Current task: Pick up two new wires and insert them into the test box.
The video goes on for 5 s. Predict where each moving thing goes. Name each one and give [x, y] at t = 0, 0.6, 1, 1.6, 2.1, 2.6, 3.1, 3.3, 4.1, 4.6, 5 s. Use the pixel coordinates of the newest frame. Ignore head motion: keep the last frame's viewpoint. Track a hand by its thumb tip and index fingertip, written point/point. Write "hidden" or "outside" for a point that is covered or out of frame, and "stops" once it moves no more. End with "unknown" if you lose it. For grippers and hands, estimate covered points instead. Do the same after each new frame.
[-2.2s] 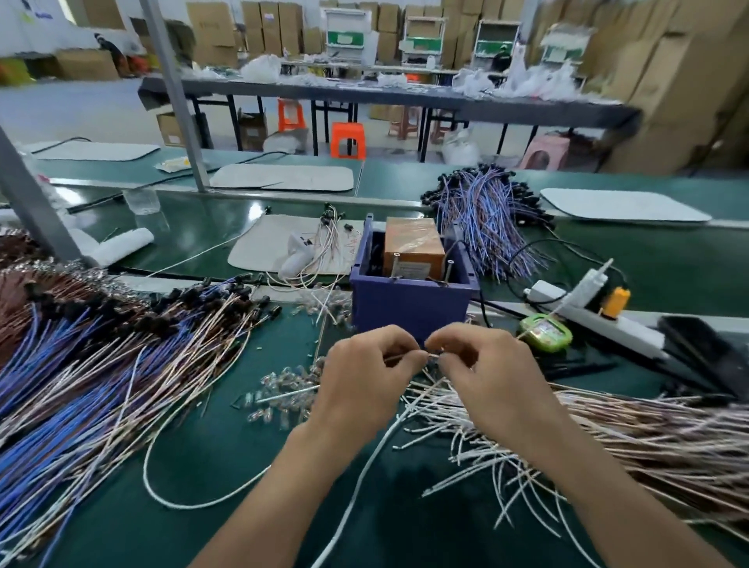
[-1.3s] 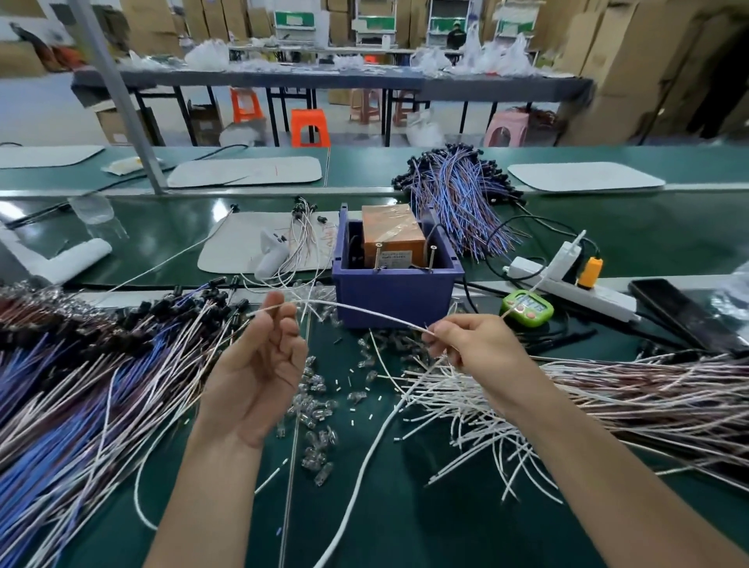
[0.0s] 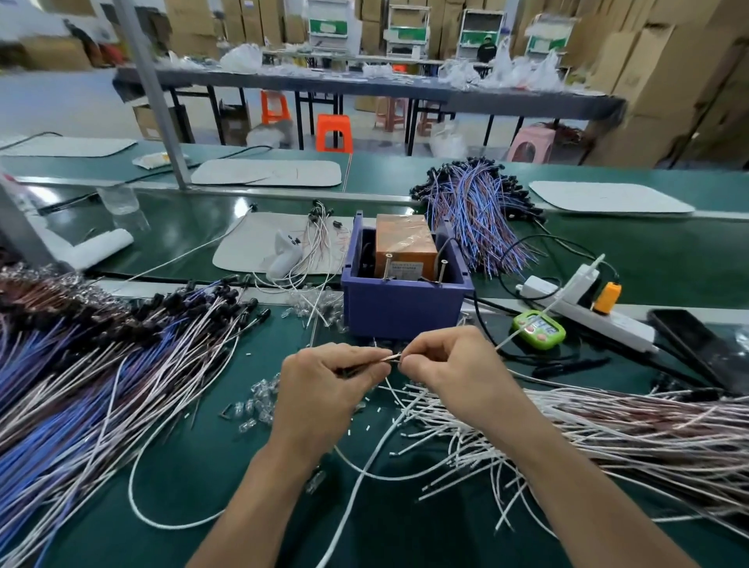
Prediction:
white and brown wire pair with black socket: [392, 358] [386, 514] [392, 522] [393, 520] [398, 528] [399, 536] [400, 522] [398, 520] [399, 527] [397, 529] [387, 517]
left hand: [391, 367]/[391, 343] [374, 348]/[381, 346] [380, 357]/[388, 342] [387, 360]/[391, 350] [396, 345]/[393, 350] [399, 363]/[397, 351] [389, 353]/[392, 349] [382, 352]/[383, 350] [380, 350]/[383, 339] [383, 350]/[390, 347] [351, 330]/[358, 324]
right hand: [400, 362]/[398, 371] [387, 355]/[385, 377] [389, 349]/[387, 370] [386, 360]/[383, 369] [385, 357]/[377, 374] [392, 355]/[390, 369] [394, 357]/[390, 375] [389, 363]/[386, 363] [393, 349]/[389, 354] [388, 354]/[385, 360] [423, 356]/[419, 359]

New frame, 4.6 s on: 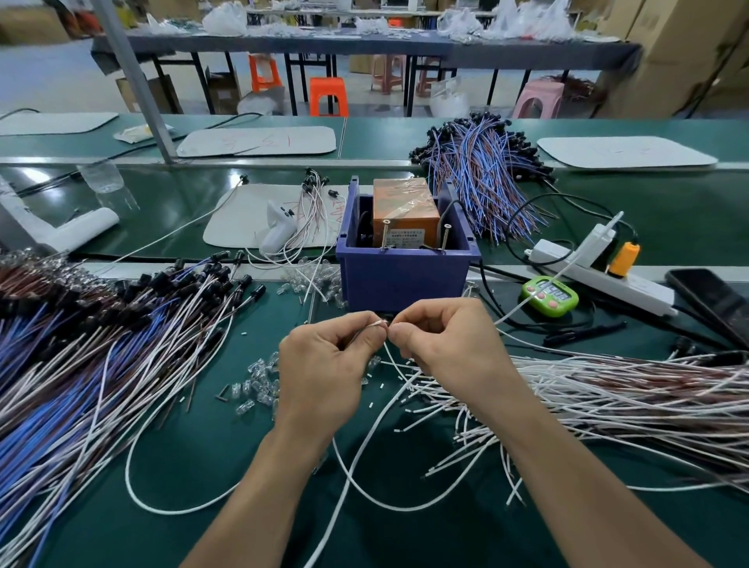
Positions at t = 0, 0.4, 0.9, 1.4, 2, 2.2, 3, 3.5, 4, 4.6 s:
white and brown wire pair with black socket: [404, 509] [393, 497] [418, 482] [417, 360] [411, 367] [411, 365] [416, 370] [417, 371] [417, 373] [430, 378]
left hand: [384, 325]/[390, 322] [349, 305]/[355, 298] [349, 309]/[355, 321] [351, 267]/[368, 255] [352, 261]/[360, 280] [353, 259]/[359, 278] [367, 261]/[372, 280] [366, 262]/[370, 280] [363, 263]/[369, 283] [351, 252]/[356, 263]
right hand: [389, 328]/[386, 335] [426, 329]/[422, 333] [479, 305]/[477, 310] [510, 254]/[515, 259] [501, 279]/[504, 280] [503, 271]/[506, 273] [501, 266]/[502, 267] [491, 261]/[490, 261] [493, 262]/[494, 264] [516, 274]/[516, 278]

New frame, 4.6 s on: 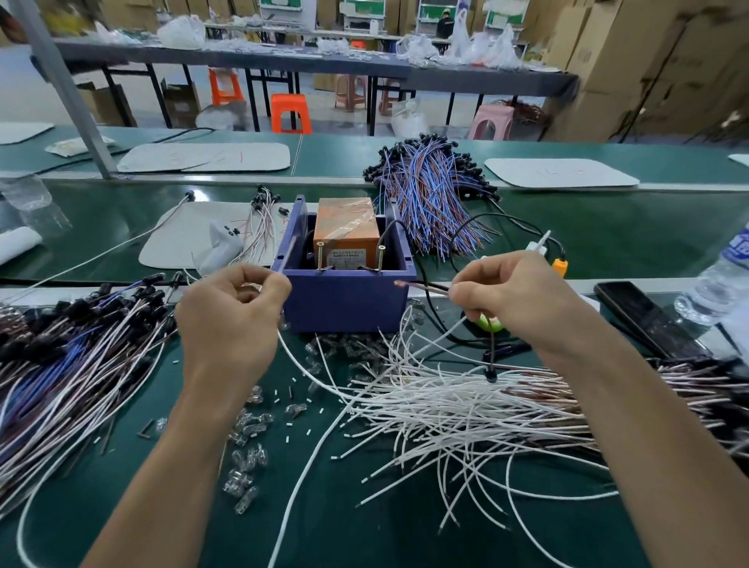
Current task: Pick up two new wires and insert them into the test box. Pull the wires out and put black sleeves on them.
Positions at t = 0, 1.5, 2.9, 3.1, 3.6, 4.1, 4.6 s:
white and brown wire pair with black socket: [363, 402] [173, 213] [406, 376] [398, 378] [353, 373] [341, 380] [348, 376]
left hand: [282, 275]/[286, 287] [138, 249]/[153, 239] [371, 372]/[383, 384] [375, 360]/[367, 400] [357, 349]/[343, 393] [332, 361]/[305, 395] [299, 343]/[283, 377]
right hand: [446, 294]/[444, 298] [206, 185]/[212, 184] [434, 388]/[426, 402] [377, 384]/[371, 370] [348, 382]/[354, 409] [339, 386]/[360, 409] [339, 376]/[349, 403]

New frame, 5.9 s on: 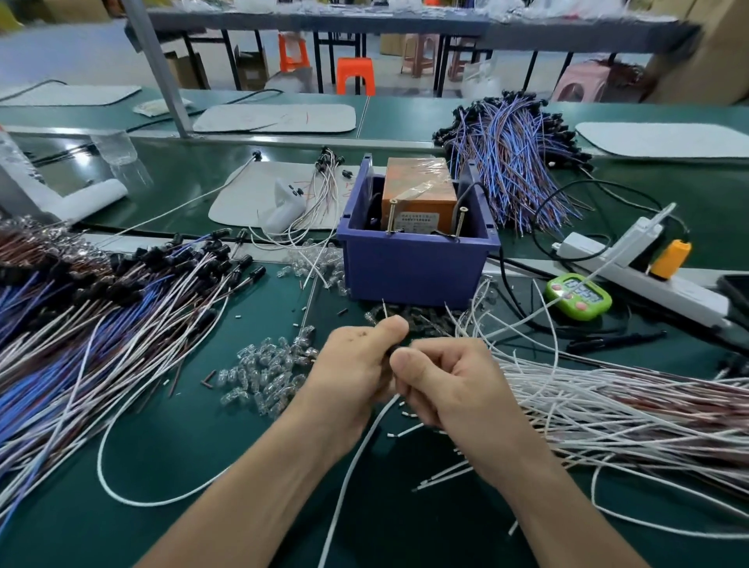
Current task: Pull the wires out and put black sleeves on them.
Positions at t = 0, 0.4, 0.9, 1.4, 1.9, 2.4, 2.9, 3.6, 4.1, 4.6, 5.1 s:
white and brown wire pair with black socket: [396, 351] [401, 353] [421, 355] [421, 350] [414, 351] [418, 348] [432, 345] [447, 360] [464, 366] [456, 363] [437, 358]
small clear glass bulb: hidden hidden hidden hidden hidden [307, 266] [405, 321] [421, 331] [444, 356] [444, 363] [425, 356]
left hand: [405, 321]/[382, 366] [408, 311]/[387, 367] [339, 281]/[323, 337] [370, 316]/[375, 278] [293, 326]/[281, 329] [292, 279]/[297, 250] [403, 327]/[396, 294] [418, 334]/[419, 311] [449, 368]/[441, 336] [435, 366]/[442, 346] [425, 360]/[429, 343]
right hand: [393, 355]/[406, 400] [398, 355]/[406, 393] [416, 359]/[431, 396] [410, 364]/[426, 399] [401, 368]/[415, 400] [409, 363]/[414, 392] [421, 366]/[405, 355] [432, 385]/[418, 357] [449, 387]/[442, 354] [433, 398]/[424, 354] [424, 370]/[417, 344]

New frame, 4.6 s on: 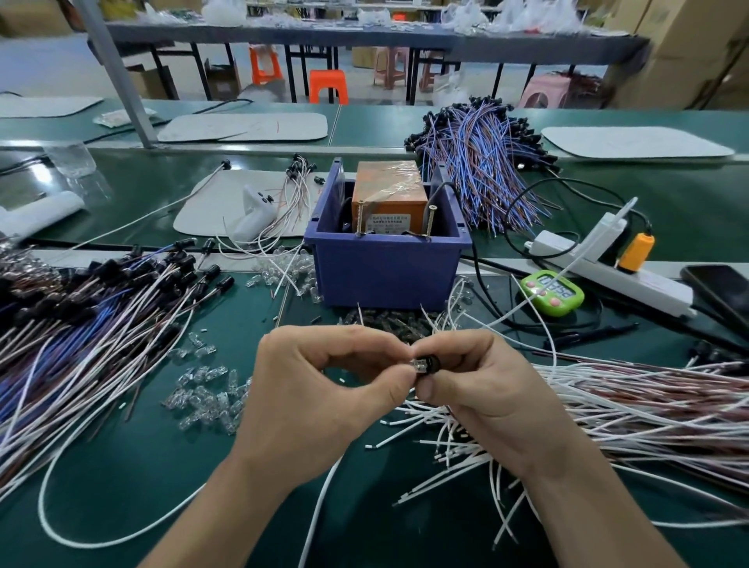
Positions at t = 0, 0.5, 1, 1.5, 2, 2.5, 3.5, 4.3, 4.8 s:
white and brown wire pair with black socket: [431, 364] [413, 361] [410, 361] [414, 353] [416, 364] [417, 358] [439, 361] [418, 359] [426, 363]
small clear glass bulb: [418, 365] [400, 359] [396, 359] [398, 351] [402, 363] [403, 358] [423, 364] [406, 357] [415, 365]
left hand: [409, 369]/[415, 347] [400, 364]/[402, 345] [401, 359]/[402, 325] [395, 351]/[400, 337] [400, 370]/[407, 355] [399, 363]/[402, 350] [417, 366]/[416, 342] [404, 362]/[407, 334] [410, 366]/[415, 341]
right hand: [408, 403]/[398, 357] [401, 374]/[391, 348] [399, 370]/[385, 345] [399, 364]/[394, 342] [406, 371]/[393, 352] [406, 366]/[393, 350] [414, 391]/[406, 352] [405, 375]/[389, 347] [414, 378]/[387, 345]

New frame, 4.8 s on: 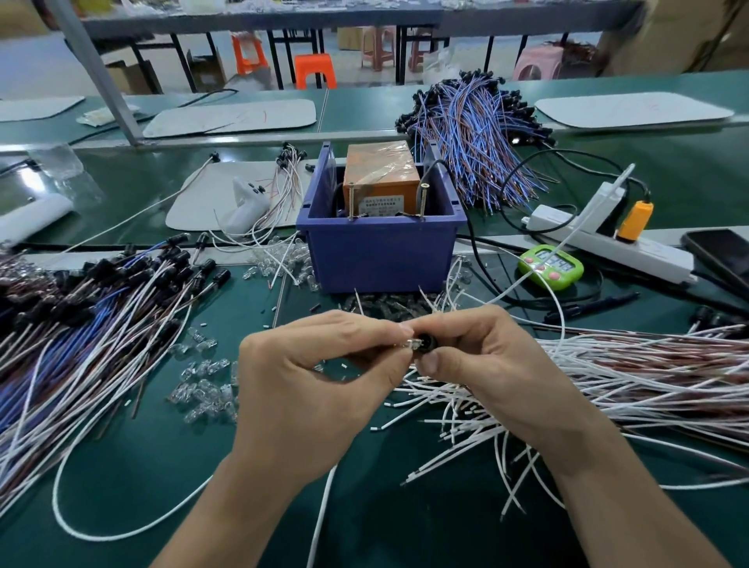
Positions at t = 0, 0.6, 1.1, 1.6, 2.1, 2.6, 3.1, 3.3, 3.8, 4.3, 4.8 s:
white and brown wire pair with black socket: [425, 343] [419, 346] [420, 348] [420, 357] [416, 365] [412, 344] [415, 349] [412, 350] [407, 361] [392, 327] [462, 281]
left hand: [408, 346]/[411, 321] [408, 353]/[413, 337] [404, 341]/[408, 323] [403, 352]/[410, 337] [407, 371]/[413, 355] [405, 352]/[405, 336] [406, 358]/[410, 341] [414, 358]/[410, 341] [421, 377]/[407, 355] [408, 342]/[407, 321] [427, 307]/[429, 318]
right hand: [413, 358]/[385, 328] [408, 360]/[377, 335] [414, 351]/[376, 343] [411, 363]/[380, 355] [416, 381]/[392, 384] [413, 353]/[433, 339] [413, 350]/[428, 347] [409, 351]/[426, 348] [403, 361]/[420, 357] [394, 325]/[411, 326] [625, 98]/[594, 187]

